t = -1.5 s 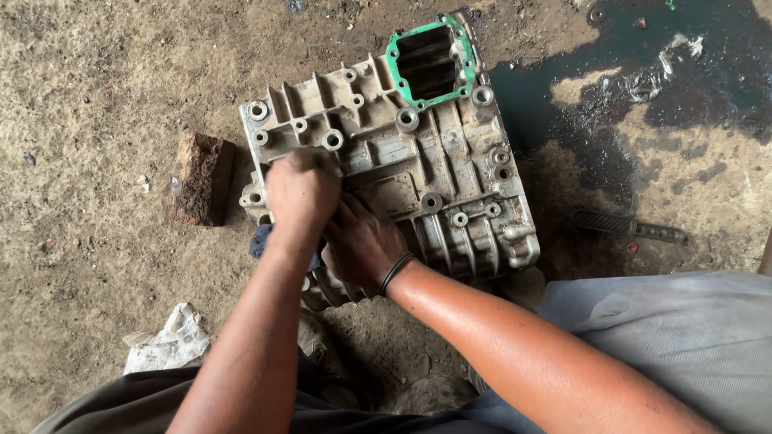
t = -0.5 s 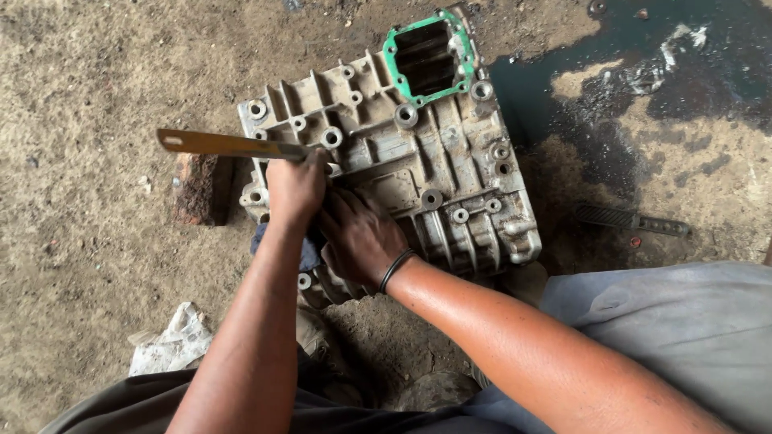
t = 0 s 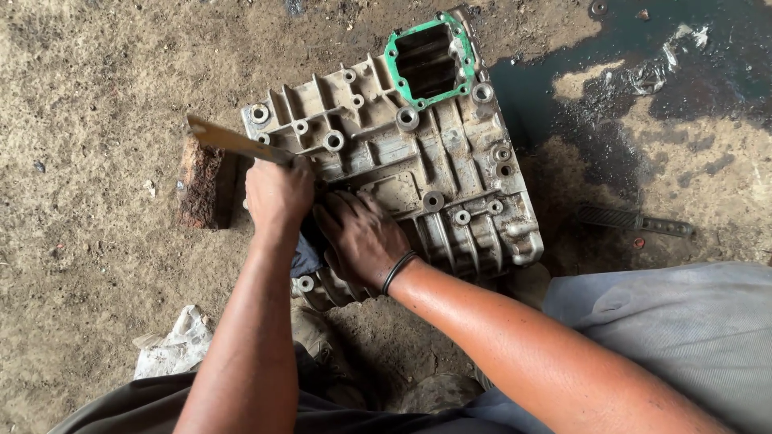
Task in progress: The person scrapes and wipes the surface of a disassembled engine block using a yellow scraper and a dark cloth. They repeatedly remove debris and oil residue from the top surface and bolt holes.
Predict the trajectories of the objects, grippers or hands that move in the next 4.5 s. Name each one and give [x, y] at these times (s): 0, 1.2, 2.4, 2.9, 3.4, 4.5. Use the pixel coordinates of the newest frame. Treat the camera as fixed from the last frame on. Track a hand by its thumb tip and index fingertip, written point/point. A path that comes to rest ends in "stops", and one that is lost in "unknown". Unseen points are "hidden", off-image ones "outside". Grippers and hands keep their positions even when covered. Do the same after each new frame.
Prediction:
yellow scraper blade: [251, 147] [245, 113] [264, 103] [278, 84] [275, 89] [291, 82]
left hand: [299, 161]/[296, 173] [294, 158]/[290, 163] [298, 164]/[299, 164] [310, 159]/[308, 158] [316, 163]/[310, 162] [310, 158]/[309, 157]
right hand: [345, 220]/[323, 206] [343, 235]/[316, 207] [338, 236]/[318, 208] stops

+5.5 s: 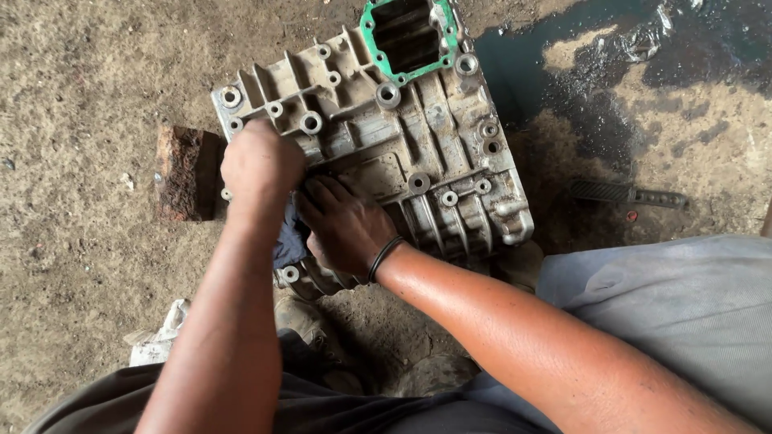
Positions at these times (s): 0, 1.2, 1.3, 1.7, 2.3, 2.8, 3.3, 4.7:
yellow scraper blade: hidden [216, 84] [215, 86] [222, 84] [250, 76] [245, 75] [240, 75] [159, 104]
left hand: [280, 145]/[275, 140] [273, 147]/[264, 148] [272, 146]/[264, 144] [279, 144]/[269, 146] [285, 140]/[275, 136] [281, 146]/[270, 139] [284, 143]/[283, 137] [253, 120]/[258, 132]

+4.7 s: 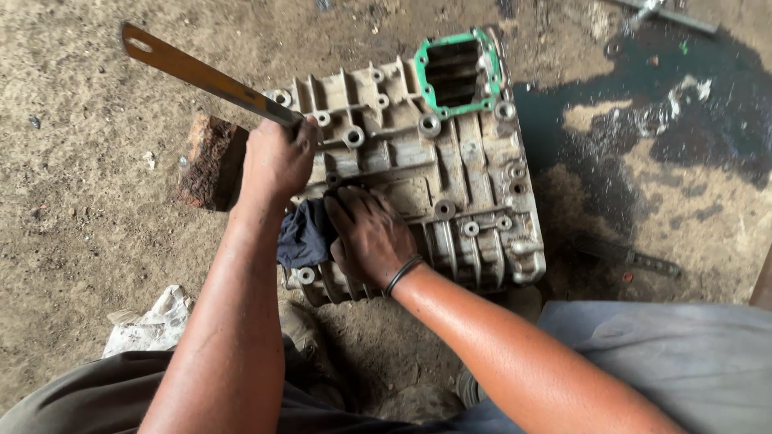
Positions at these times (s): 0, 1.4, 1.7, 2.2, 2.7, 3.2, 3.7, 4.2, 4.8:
yellow scraper blade: [229, 89] [266, 125] [291, 120] [283, 122] [300, 123] [384, 144] [310, 124] [358, 178] [422, 179]
dark blue cloth: [309, 233] [318, 247] [323, 253] [329, 250] [285, 235] [293, 231] [331, 245] [345, 253] [355, 259]
left hand: [311, 119]/[309, 131] [320, 161]/[317, 177] [339, 164]/[327, 176] [344, 161]/[333, 176] [355, 163]/[344, 178] [365, 163]/[360, 181] [344, 151]/[330, 173] [342, 192]/[340, 186] [341, 234]/[293, 218]
right hand: [342, 235]/[331, 196] [359, 220]/[343, 205] [356, 229]/[341, 207] [364, 220]/[347, 203] [351, 238]/[343, 221] [361, 239]/[355, 229] [358, 227]/[345, 206] [346, 209]/[362, 167] [386, 189]/[395, 189]

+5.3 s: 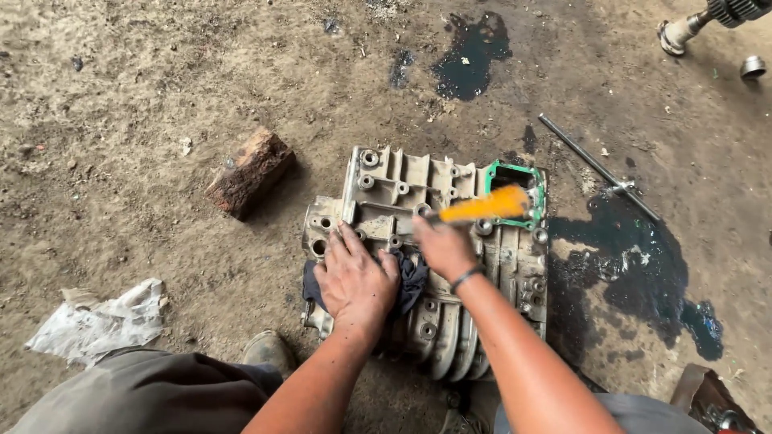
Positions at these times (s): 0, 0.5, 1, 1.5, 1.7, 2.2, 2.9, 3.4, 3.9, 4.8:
yellow scraper blade: [468, 211] [476, 215] [461, 194] [466, 203] [433, 206] [488, 206] [489, 211] [472, 196] [465, 196] [474, 192]
right hand: [415, 220]/[418, 238] [428, 230]/[434, 245] [412, 214]/[419, 236] [417, 212]/[426, 236] [406, 212]/[412, 231] [426, 212]/[429, 239] [428, 214]/[430, 242] [423, 209]/[429, 225] [417, 213]/[426, 232] [415, 207]/[425, 228]

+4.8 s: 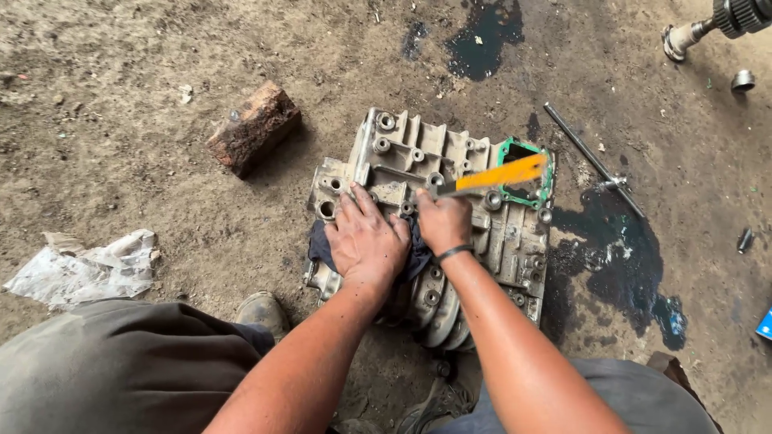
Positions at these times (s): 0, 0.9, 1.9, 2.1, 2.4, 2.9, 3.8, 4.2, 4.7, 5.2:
yellow scraper blade: [480, 180] [482, 178] [478, 168] [487, 169] [503, 171] [497, 162] [452, 177] [452, 165] [432, 175] [445, 155]
right hand: [421, 189]/[427, 211] [428, 194]/[430, 209] [423, 185]/[429, 202] [430, 185]/[439, 205] [433, 186]/[445, 209] [433, 178]/[430, 172] [424, 183]/[428, 187] [424, 180]/[429, 178] [423, 179]/[422, 186] [428, 181]/[425, 178]

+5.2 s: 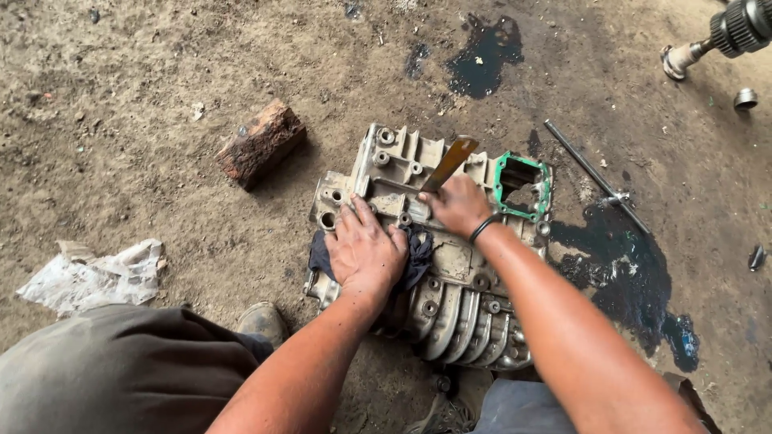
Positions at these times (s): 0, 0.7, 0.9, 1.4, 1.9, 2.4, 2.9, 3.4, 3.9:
yellow scraper blade: [444, 170] [443, 210] [477, 228] [431, 258] [404, 261] [391, 248] [388, 237] [400, 232] [395, 229]
dark blue cloth: [413, 258] [405, 266] [403, 266] [405, 266] [357, 251] [396, 248] [388, 249] [385, 249] [382, 248]
left hand: [391, 228]/[349, 194] [384, 234]/[345, 199] [384, 235]/[345, 202] [399, 233]/[377, 190] [415, 236]/[413, 203] [403, 222]/[406, 202] [401, 206]/[403, 193] [419, 195]/[409, 202] [410, 201]/[409, 198]
right hand: [428, 196]/[425, 193] [431, 214]/[427, 209] [432, 214]/[430, 210] [419, 223]/[411, 217] [422, 227]/[417, 212] [421, 246]/[425, 214] [415, 249]/[423, 218] [416, 249]/[421, 214] [410, 246]/[418, 212]

